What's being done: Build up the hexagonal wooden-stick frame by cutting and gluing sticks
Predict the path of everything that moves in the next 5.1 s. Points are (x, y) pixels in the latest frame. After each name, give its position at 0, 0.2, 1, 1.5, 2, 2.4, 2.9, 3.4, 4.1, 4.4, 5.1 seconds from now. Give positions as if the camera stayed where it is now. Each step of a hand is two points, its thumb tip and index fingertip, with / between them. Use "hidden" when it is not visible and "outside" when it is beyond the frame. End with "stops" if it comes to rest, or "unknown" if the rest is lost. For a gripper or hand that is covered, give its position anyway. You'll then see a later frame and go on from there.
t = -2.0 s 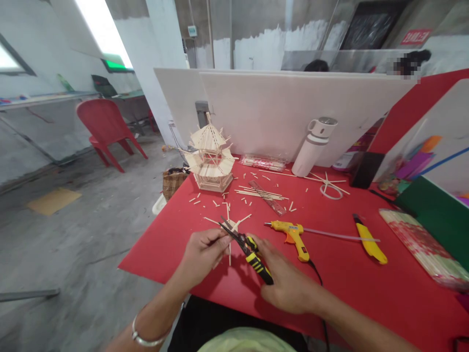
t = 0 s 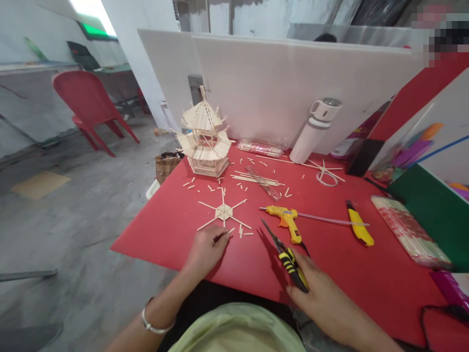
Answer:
yellow and black snips: (286, 256) (282, 256) (298, 259) stops
short wooden stick piece: (248, 234) (248, 234) (243, 224) (235, 226) (234, 225) (233, 226) (232, 228) stops
right hand: (291, 287)/(282, 256) (286, 276)/(292, 249) (245, 223)/(238, 225) (234, 226)/(232, 227) (233, 227)/(232, 227) (233, 228)/(231, 230) (232, 228)/(231, 231) (234, 227)/(232, 230) (235, 226)/(233, 230) (235, 225)/(235, 232) (239, 228)/(237, 231)

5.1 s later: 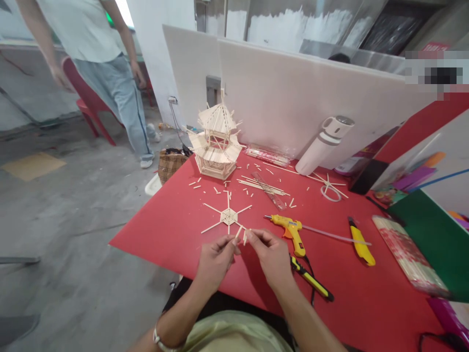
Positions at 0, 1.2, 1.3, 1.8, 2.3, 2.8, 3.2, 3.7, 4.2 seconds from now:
yellow and black snips: (306, 275) (349, 264) (342, 265) (256, 237) (250, 238) (248, 240) (249, 244) (263, 259) (293, 281)
thin wooden stick: (238, 233) (250, 219) (251, 217) hidden hidden hidden hidden (234, 228) (236, 230)
short wooden stick piece: (245, 235) (255, 245) stops
left hand: (240, 237)/(238, 252) (255, 227)/(249, 230) (256, 225)/(249, 227) (238, 215)/(231, 229) (230, 222)/(226, 237) (228, 226)/(221, 241) (236, 230)/(227, 241) (247, 241)/(239, 254) (237, 233)/(232, 244)
right hand: (248, 234)/(245, 237) (373, 291)/(313, 267) (355, 292)/(303, 264) (262, 272)/(253, 220) (258, 274)/(248, 223) (256, 273)/(246, 224) (260, 279)/(249, 227) (276, 296)/(263, 242) (309, 320)/(286, 264)

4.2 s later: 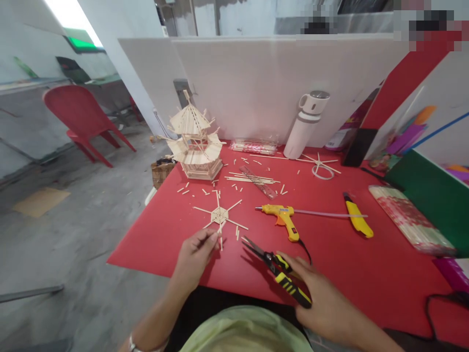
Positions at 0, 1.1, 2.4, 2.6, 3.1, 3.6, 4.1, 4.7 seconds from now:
yellow and black snips: (280, 270) (268, 256) (268, 256) (268, 256) (268, 256) (268, 256) (268, 256) (303, 265)
yellow hot glue gun: (283, 216) (283, 216) (283, 216) (283, 216) (283, 216) (280, 214) (303, 196) (324, 197)
thin wooden stick: (220, 230) (239, 250) (249, 193) stops
left hand: (219, 233)/(217, 245) (234, 249)/(238, 259) (205, 229)/(206, 231) (208, 237)/(210, 239) (224, 235)/(222, 242) (220, 241)/(223, 247) (221, 243)/(224, 240) (302, 280)/(298, 245)
right hand: (304, 304)/(278, 253) (242, 231)/(244, 256) (244, 178)/(249, 183) (252, 207)/(250, 203) (270, 257)/(269, 247) (288, 228)/(293, 227) (301, 211)/(305, 206) (315, 210)/(318, 206)

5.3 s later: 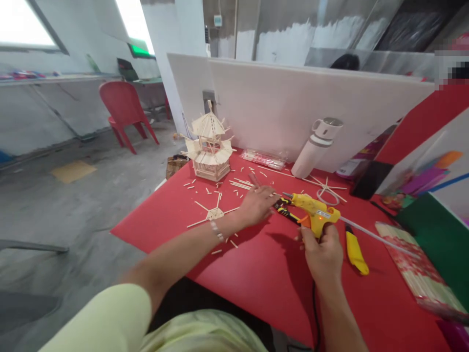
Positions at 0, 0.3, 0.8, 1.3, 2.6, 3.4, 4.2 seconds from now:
yellow hot glue gun: (317, 211) (255, 203) (227, 200) (230, 197) stops
left hand: (272, 214)/(277, 205) (221, 254)/(215, 253) (193, 226)/(194, 229) (198, 214)/(196, 216) (210, 214)/(203, 221) (210, 214)/(208, 221) (213, 215)/(208, 222)
right hand: (302, 226)/(310, 227) (253, 217)/(256, 213) (234, 213)/(233, 209) (231, 211)/(236, 200) (232, 207)/(234, 196) (231, 203)/(236, 196) (233, 203)/(237, 197)

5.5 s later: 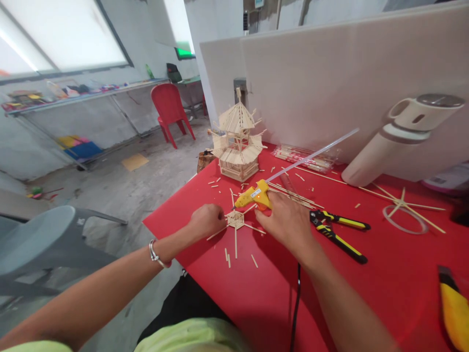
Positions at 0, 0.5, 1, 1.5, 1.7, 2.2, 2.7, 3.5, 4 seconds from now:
yellow hot glue gun: (256, 197) (255, 196) (252, 200) (246, 204) stops
right hand: (261, 208)/(266, 201) (260, 209)/(267, 203) (259, 212)/(264, 206) (253, 215)/(257, 207) stops

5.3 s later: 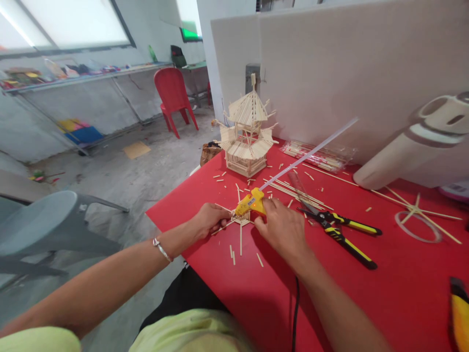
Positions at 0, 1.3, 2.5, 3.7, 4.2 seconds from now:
yellow hot glue gun: (253, 203) (251, 206) (304, 212) (310, 249) (310, 249)
right hand: (263, 215)/(264, 206) (262, 217)/(261, 206) (300, 226)/(305, 223) (242, 240)/(240, 239) (243, 242)/(241, 240)

